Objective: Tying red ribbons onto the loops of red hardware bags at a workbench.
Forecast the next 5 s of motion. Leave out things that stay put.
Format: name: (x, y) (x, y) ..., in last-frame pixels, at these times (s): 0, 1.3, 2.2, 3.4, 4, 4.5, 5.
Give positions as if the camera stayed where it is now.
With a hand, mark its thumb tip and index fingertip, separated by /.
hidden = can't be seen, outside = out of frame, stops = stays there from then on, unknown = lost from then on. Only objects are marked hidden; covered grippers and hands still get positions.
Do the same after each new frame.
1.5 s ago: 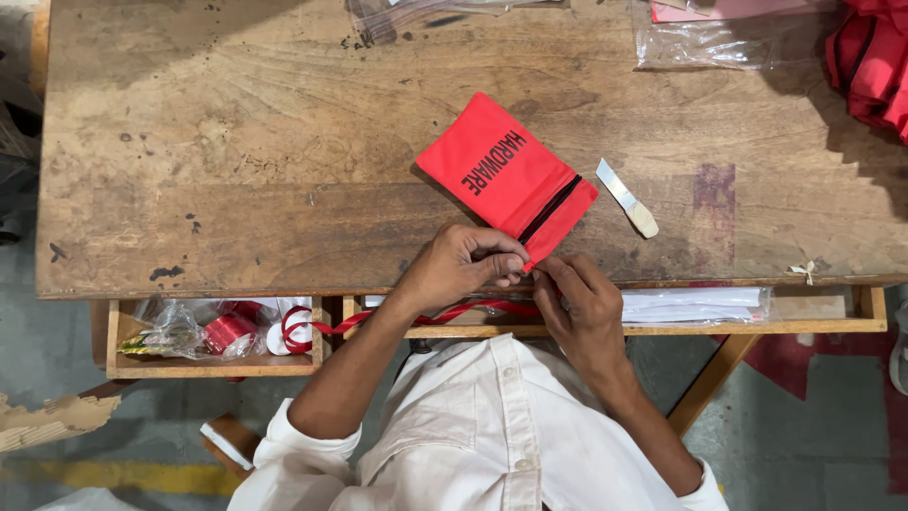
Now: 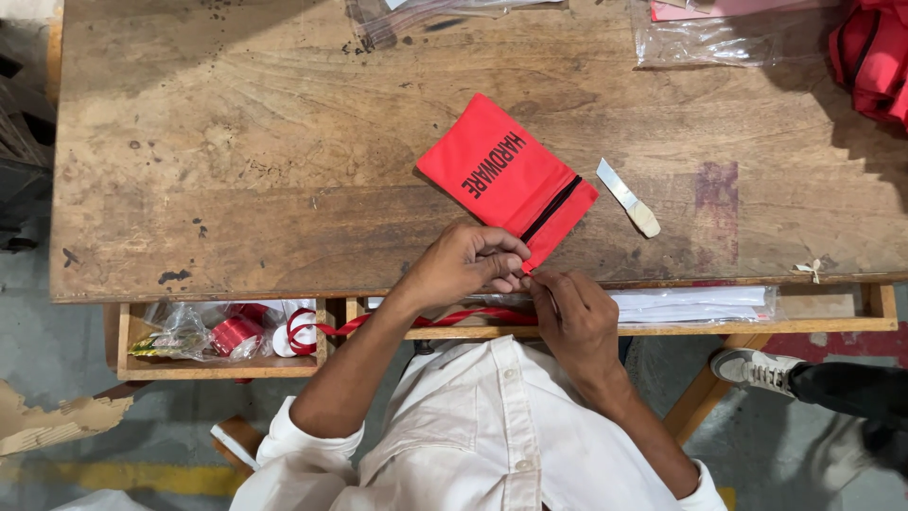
red HARDWARE zip bag: (506, 180) (504, 178) (493, 170) (453, 164) (502, 273) (509, 267) (489, 299)
long red satin ribbon: (447, 318) (356, 325) (352, 336) (319, 357) (315, 381) (362, 313) (338, 305)
left hand: (517, 259)/(526, 258) (508, 263)/(512, 253) (494, 259)/(492, 253) (446, 239)/(462, 252) (476, 261)/(485, 234) (455, 284)/(442, 260) (418, 290)/(415, 266)
right hand: (534, 282)/(540, 274) (530, 278)/(531, 260) (518, 261)/(515, 240) (502, 228)/(501, 224) (479, 232)/(457, 224) (506, 177)/(516, 181) (505, 164)/(501, 178)

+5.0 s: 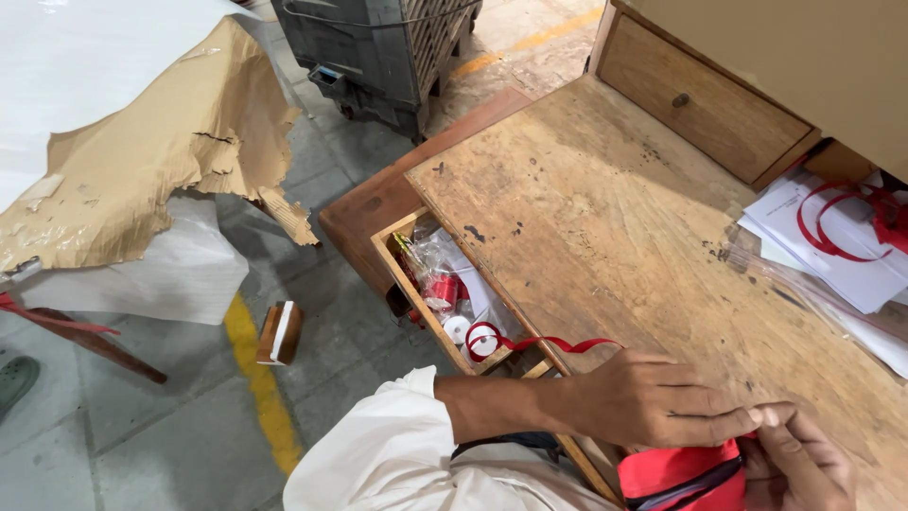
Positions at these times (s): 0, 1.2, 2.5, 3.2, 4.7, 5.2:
red HARDWARE zip bag: (684, 478) (782, 489) (792, 499) outside (781, 500) (783, 510)
long red satin ribbon: (567, 345) (581, 379) (602, 377) (610, 383) (595, 378) (604, 388)
left hand: (707, 425)/(748, 418) (762, 454)/(762, 448) (763, 475)/(814, 454) (786, 482)/(825, 466) (785, 452)/(776, 456) (797, 465)/(788, 474)
right hand: (773, 419)/(755, 420) (806, 480)/(829, 474) (804, 470)/(815, 465) (773, 487)/(781, 460) outside (793, 488)/(845, 496)

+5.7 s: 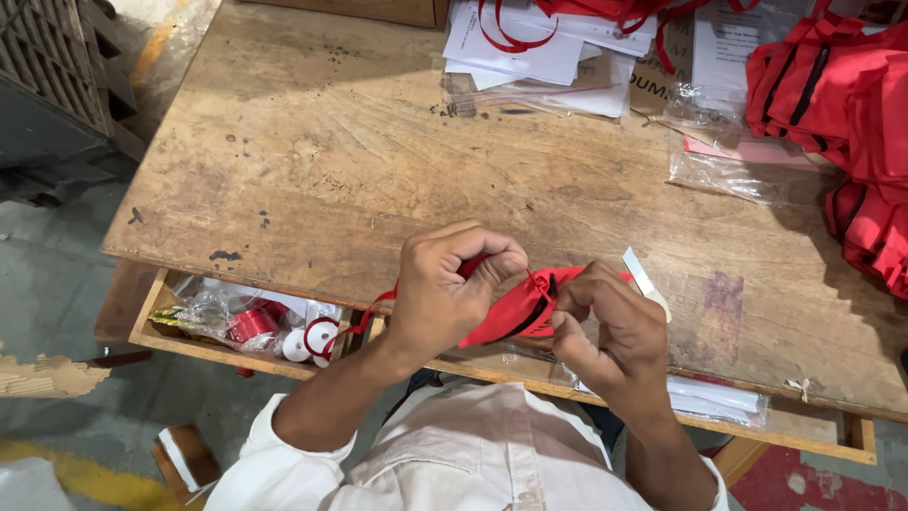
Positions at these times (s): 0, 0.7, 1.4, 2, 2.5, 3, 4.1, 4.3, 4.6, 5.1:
red HARDWARE zip bag: (525, 307) (626, 89) (602, 109) (602, 109) (602, 109) (602, 109) (578, 81) (594, 18) (575, 41) outside
small knife with pale handle: (645, 284) (645, 284) (643, 277) (572, 323) (560, 311) (582, 320) (641, 255) stops
long red satin ribbon: (376, 305) (515, 224) (478, 283) (503, 321) (522, 330) (541, 290) (397, 221) (392, 214) stops
left hand: (524, 259)/(517, 255) (493, 258)/(488, 243) (446, 329)/(440, 314) (494, 359)/(501, 365) (513, 353)/(512, 326) (522, 303)/(555, 291) (414, 238)/(414, 222) (411, 234)/(412, 219) stops
right hand: (561, 316)/(569, 308) (645, 170)/(657, 129) (650, 316)/(682, 307) (582, 345)/(587, 327) (576, 332)/(570, 313) (601, 332)/(602, 321) (566, 121)/(575, 110) (616, 57)/(630, 50) (658, 43)/(656, 50) (637, 2)/(628, 4)

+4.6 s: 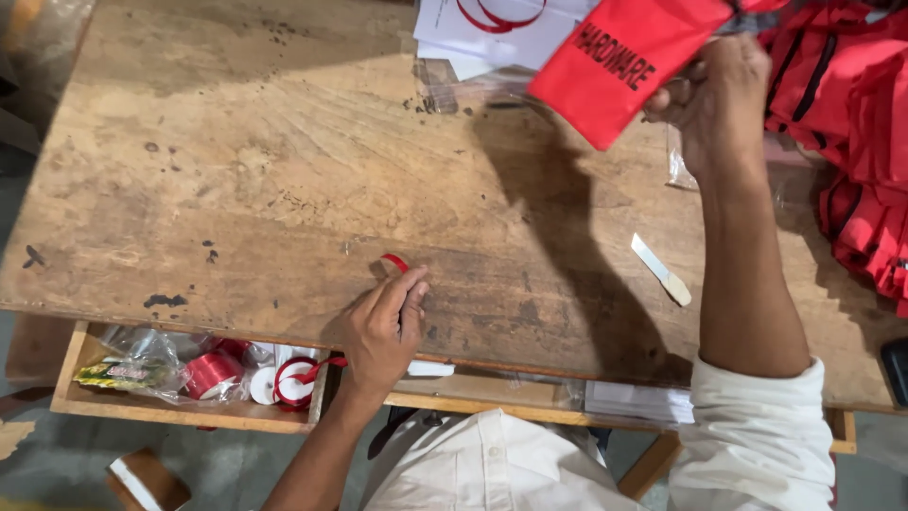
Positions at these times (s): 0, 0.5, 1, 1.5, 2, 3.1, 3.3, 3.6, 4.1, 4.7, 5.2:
red HARDWARE zip bag: (624, 60) outside hidden hidden hidden hidden hidden hidden hidden hidden hidden
red HARDWARE zip bag: hidden hidden hidden outside (568, 190) (569, 231) (573, 246) (566, 274) stops
long red satin ribbon: (396, 263) (395, 263) (404, 257) (411, 261) (432, 271) (545, 371) (557, 362) (406, 403) (507, 390) stops
left hand: (421, 285)/(423, 269) (419, 286)/(421, 270) (430, 281)/(432, 266) (435, 283)/(437, 268) (446, 305)/(448, 284) (548, 311)/(554, 279) (572, 331)/(571, 311) (585, 371)/(578, 324) (566, 350)/(576, 334) (569, 364)/(576, 339) (564, 360)/(571, 341)
right hand: (701, 55)/(700, 64) outside (732, 65)/(748, 33) outside (605, 245)/(601, 221) (615, 317)/(603, 323) (620, 313)/(606, 312) (612, 302)/(602, 299) (619, 298)/(607, 298) (615, 301)/(604, 302) (613, 300)/(602, 303)

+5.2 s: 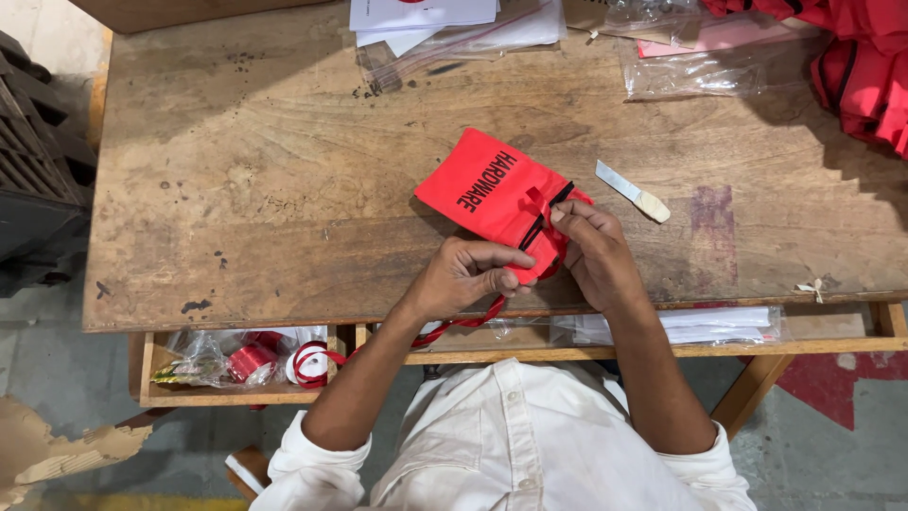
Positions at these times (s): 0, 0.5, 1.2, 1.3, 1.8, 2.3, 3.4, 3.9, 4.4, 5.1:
long red satin ribbon: (475, 319) (476, 320) (475, 320) (475, 321) (487, 321) (498, 343) (495, 343) (494, 342) (489, 340) (485, 338)
right hand: (560, 213)/(550, 218) (561, 213)/(550, 218) (560, 213)/(551, 220) (560, 214)/(551, 220) (584, 239)/(575, 247) (569, 296)/(559, 306) (554, 282)/(550, 302) (553, 281)/(548, 297) (548, 282)/(549, 284) (540, 276)/(534, 271)

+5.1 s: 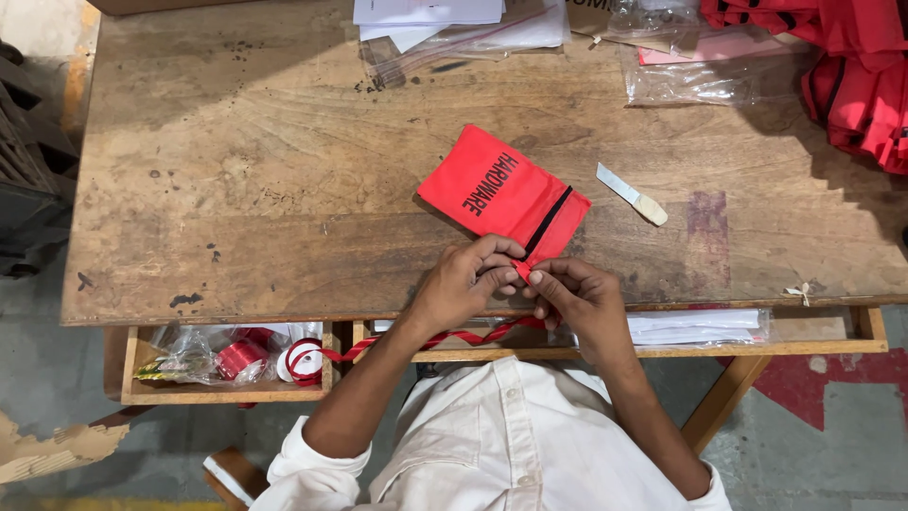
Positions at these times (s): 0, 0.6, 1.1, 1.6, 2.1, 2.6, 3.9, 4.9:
red HARDWARE zip bag: (504, 196) (495, 188) (487, 188) (477, 185) (474, 178) (470, 188) (522, 208) (458, 237)
long red satin ribbon: (482, 336) (486, 335) (383, 342) (382, 344) (478, 334) (463, 337) (334, 386) (334, 337)
left hand: (514, 273)/(519, 257) (493, 261)/(491, 249) (503, 281)/(502, 274) (511, 284)/(504, 258) (489, 263)/(493, 262) (474, 284)/(477, 291) (445, 233)/(458, 215) (459, 258)/(447, 231)
right hand: (538, 276)/(532, 271) (525, 278)/(525, 257) (516, 279)/(503, 248) (511, 254)/(502, 248) (508, 246)/(503, 235) (479, 253)/(467, 243) (476, 242)/(470, 227) (471, 232)/(457, 222)

